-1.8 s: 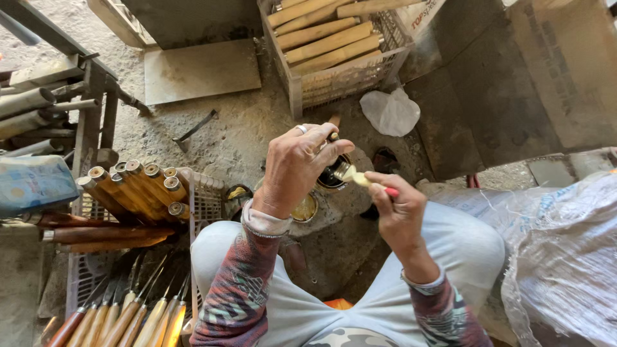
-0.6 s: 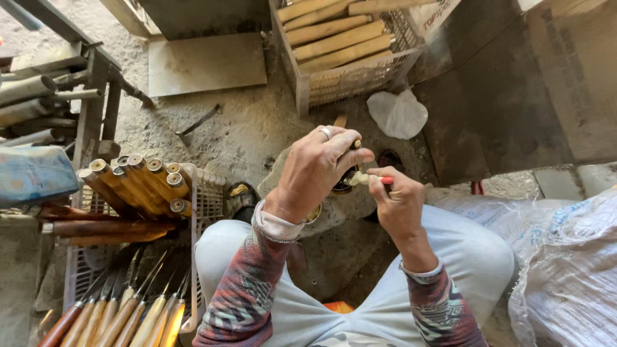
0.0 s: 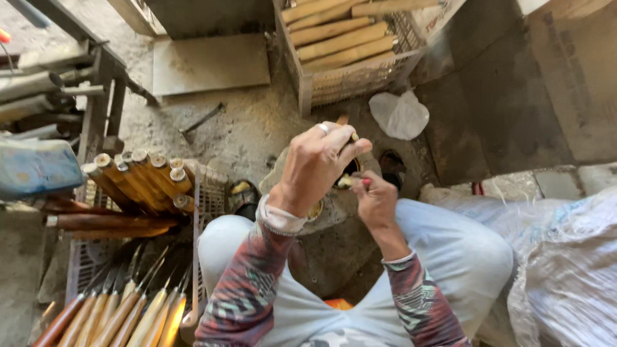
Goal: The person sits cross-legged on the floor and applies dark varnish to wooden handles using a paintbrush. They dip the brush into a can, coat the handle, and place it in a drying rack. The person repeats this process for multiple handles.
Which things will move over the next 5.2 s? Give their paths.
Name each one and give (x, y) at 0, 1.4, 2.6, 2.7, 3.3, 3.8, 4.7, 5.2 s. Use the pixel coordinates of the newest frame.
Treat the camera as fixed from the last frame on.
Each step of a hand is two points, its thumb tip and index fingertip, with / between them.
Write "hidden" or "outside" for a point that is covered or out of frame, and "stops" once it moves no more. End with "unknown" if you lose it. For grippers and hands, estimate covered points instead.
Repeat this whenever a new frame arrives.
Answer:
cream paintbrush with red tip: (352, 181) (351, 180) (364, 183) (359, 181) (364, 182) (403, 185) (359, 179) (403, 179)
left hand: (367, 145)/(349, 141) (350, 139)/(344, 128) (355, 141)/(354, 130) (356, 143)/(354, 132) (359, 151)/(351, 131) (365, 152)/(357, 132) (354, 149)/(347, 125) (374, 147)/(357, 127)
right hand: (355, 178)/(355, 175) (348, 177)/(351, 174) (372, 182)/(369, 178) (363, 180)/(364, 177) (370, 181)/(367, 177) (427, 200)/(424, 187) (365, 175)/(362, 172) (427, 185)/(421, 176)

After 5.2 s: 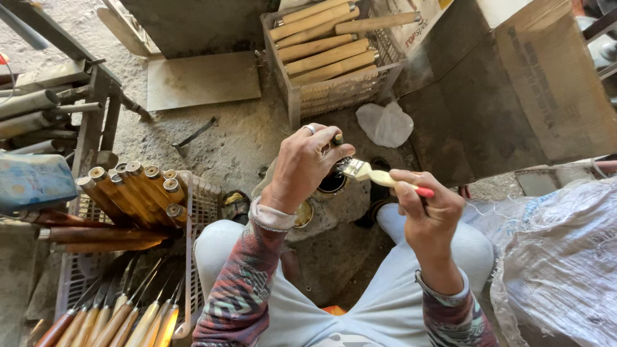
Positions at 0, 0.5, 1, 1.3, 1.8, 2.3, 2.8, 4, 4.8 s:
cream paintbrush with red tip: (381, 177) (345, 189) (346, 189) (363, 186) (366, 190) (343, 185) (363, 178) (344, 189) (378, 195)
left hand: (353, 149)/(338, 131) (356, 149)/(339, 135) (356, 147)/(342, 131) (358, 149)/(345, 134) (355, 148)/(341, 136) (353, 149)/(339, 137) (352, 148)/(341, 136) (351, 144)/(342, 135) (360, 152)/(353, 141)
right hand: (402, 182)/(397, 174) (347, 186)/(348, 185) (351, 191)/(349, 185) (376, 191)/(375, 182) (378, 193)/(376, 187) (338, 183)/(341, 180) (373, 181)/(372, 175) (336, 187)/(339, 178) (395, 202)/(394, 193)

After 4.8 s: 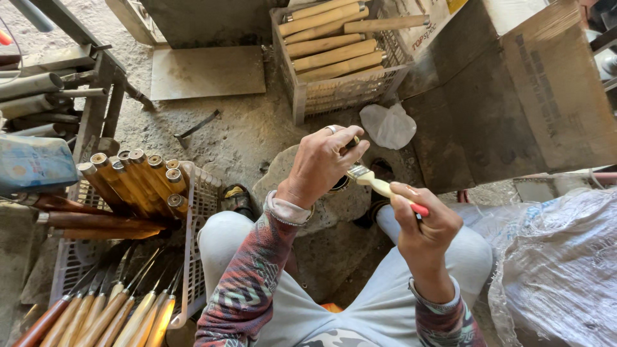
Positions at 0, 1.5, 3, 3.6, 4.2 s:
cream paintbrush with red tip: (381, 187) (358, 184) (386, 186) (394, 190) (403, 186)
left hand: (365, 144)/(359, 133) (373, 156)/(364, 138) (372, 153)/(362, 141) (365, 143)/(354, 132) (363, 142)/(353, 127)
right hand: (398, 195)/(397, 186) (361, 182)/(362, 177) (404, 195)/(404, 185) (415, 202)/(412, 192) (432, 204)/(427, 192)

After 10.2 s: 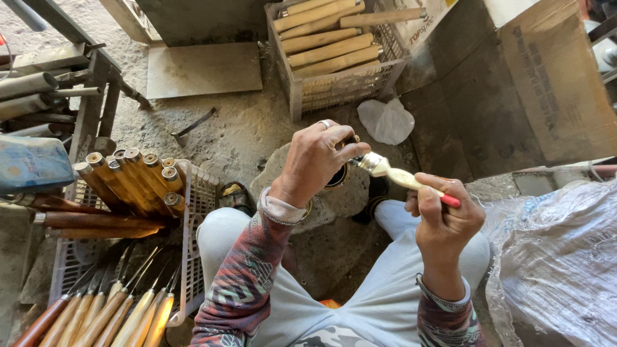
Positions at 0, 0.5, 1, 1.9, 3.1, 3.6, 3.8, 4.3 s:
cream paintbrush with red tip: (400, 176) (400, 175) (393, 180) (399, 186) (395, 182) (390, 188) (398, 187) (403, 188)
left hand: (366, 151)/(352, 138) (372, 149)/(354, 137) (373, 148)/(354, 137) (354, 144)/(347, 134) (351, 149)/(347, 137) (357, 147)/(346, 136) (359, 147)/(351, 122) (362, 151)/(366, 131)
right hand: (426, 184)/(417, 177) (426, 183)/(419, 177) (416, 189)/(412, 182) (423, 205)/(420, 193) (424, 195)/(414, 185) (422, 203)/(414, 192) (429, 204)/(422, 193) (432, 205)/(423, 193)

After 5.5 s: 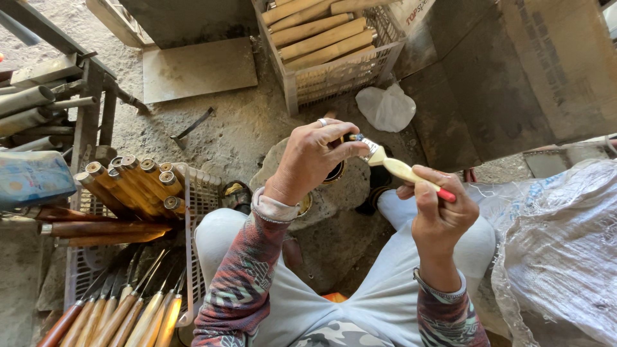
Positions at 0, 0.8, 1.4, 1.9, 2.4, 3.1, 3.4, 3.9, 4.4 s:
cream paintbrush with red tip: (397, 168) (402, 170) (400, 172) (396, 178) (409, 179) (403, 182) (403, 172) (399, 177) (407, 177)
left hand: (363, 150)/(356, 132) (365, 151)/(346, 131) (362, 140)/(345, 125) (365, 142)/(347, 126) (365, 148)/(352, 137) (368, 147)/(350, 136) (358, 134)/(350, 128) (355, 141)/(352, 131) (350, 148)/(351, 131)
right hand: (424, 181)/(418, 170) (432, 185)/(424, 173) (428, 182)/(420, 173) (427, 189)/(417, 180) (444, 194)/(435, 183) (437, 195)/(429, 186) (434, 185)/(425, 177) (432, 186)/(422, 178) (440, 189)/(430, 181)

